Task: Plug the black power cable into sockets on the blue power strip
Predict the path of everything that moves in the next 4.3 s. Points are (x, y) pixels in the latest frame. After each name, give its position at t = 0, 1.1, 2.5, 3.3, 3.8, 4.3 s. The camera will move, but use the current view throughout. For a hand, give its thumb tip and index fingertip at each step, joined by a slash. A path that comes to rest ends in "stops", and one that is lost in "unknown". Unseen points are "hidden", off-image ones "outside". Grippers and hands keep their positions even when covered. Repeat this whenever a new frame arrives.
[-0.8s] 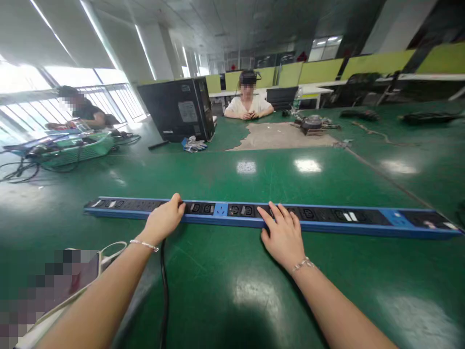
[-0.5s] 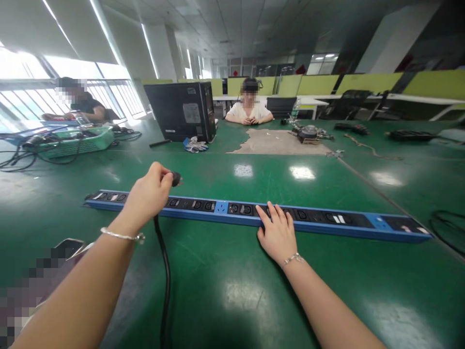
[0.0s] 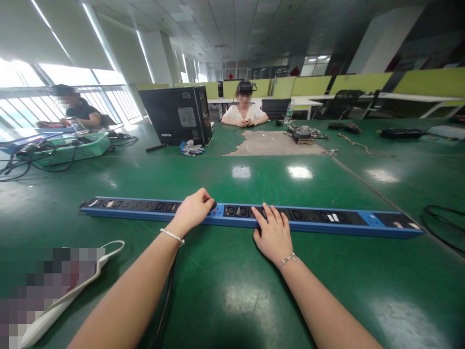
black power cable with plug: (170, 283) (166, 312) (182, 275) (182, 277) (181, 277) (221, 271)
left hand: (212, 201)/(209, 204) (217, 203)/(213, 204) (209, 214)/(209, 204) (209, 217)/(211, 204) (211, 218)/(210, 205) (216, 219)/(210, 204)

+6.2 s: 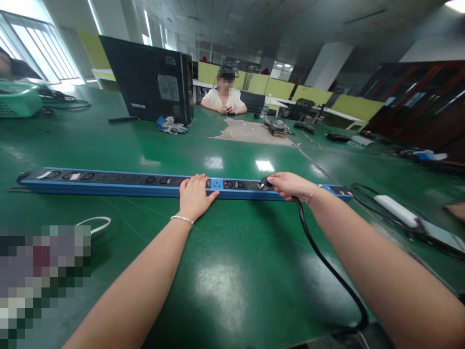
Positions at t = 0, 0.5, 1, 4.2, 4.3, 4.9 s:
black power cable with plug: (323, 260) (308, 257) (301, 253) (276, 253) (268, 245) (277, 259)
right hand: (267, 180)/(264, 184) (257, 179)/(261, 186) (247, 182)/(250, 183) (252, 183)/(256, 187) stops

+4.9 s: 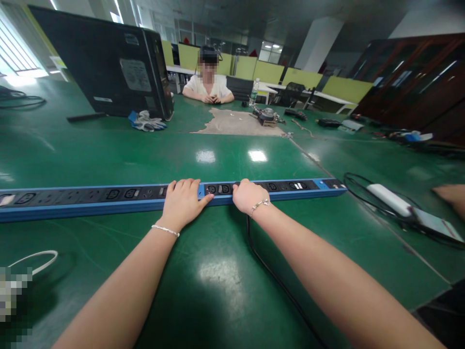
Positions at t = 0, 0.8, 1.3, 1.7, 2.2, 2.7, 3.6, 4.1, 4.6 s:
black power cable with plug: (267, 271) (262, 263) (256, 253) (282, 240) (321, 260) (321, 263) (317, 266) (319, 267) (354, 269)
right hand: (235, 186)/(241, 190) (237, 186)/(243, 191) (238, 187)/(244, 192) (265, 159)/(270, 168) (291, 178)/(294, 187) (284, 183)/(292, 188) (284, 183)/(291, 189) (294, 171)/(299, 182) (322, 172)/(326, 182)

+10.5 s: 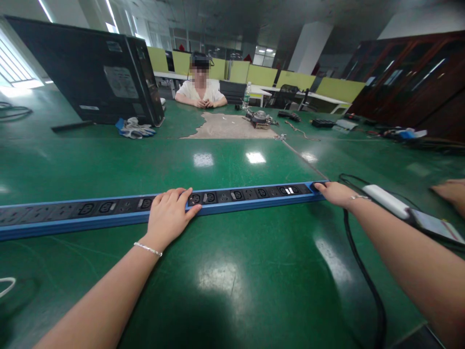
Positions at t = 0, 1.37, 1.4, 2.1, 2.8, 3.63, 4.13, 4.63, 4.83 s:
black power cable with plug: hidden hidden hidden (351, 273) (352, 273) (347, 275) (345, 273) (359, 269) (330, 273)

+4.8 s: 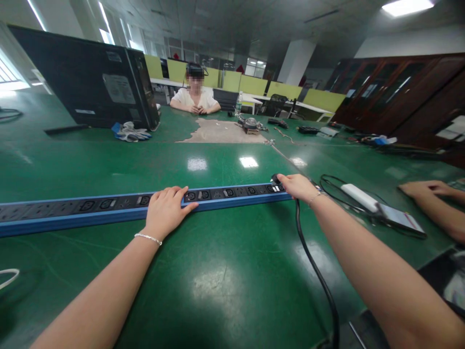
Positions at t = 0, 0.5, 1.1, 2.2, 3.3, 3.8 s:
black power cable with plug: (310, 258) (299, 260) (295, 262) (280, 259) (257, 260) (249, 263)
left hand: (196, 203)/(188, 188) (196, 203)/(187, 188) (195, 203)/(187, 188) (211, 201)/(202, 188) stops
right hand: (278, 175)/(282, 189) (262, 183)/(269, 193) (260, 187)/(268, 194) (250, 177)/(255, 187) (218, 192)/(218, 194) (216, 193)/(217, 194)

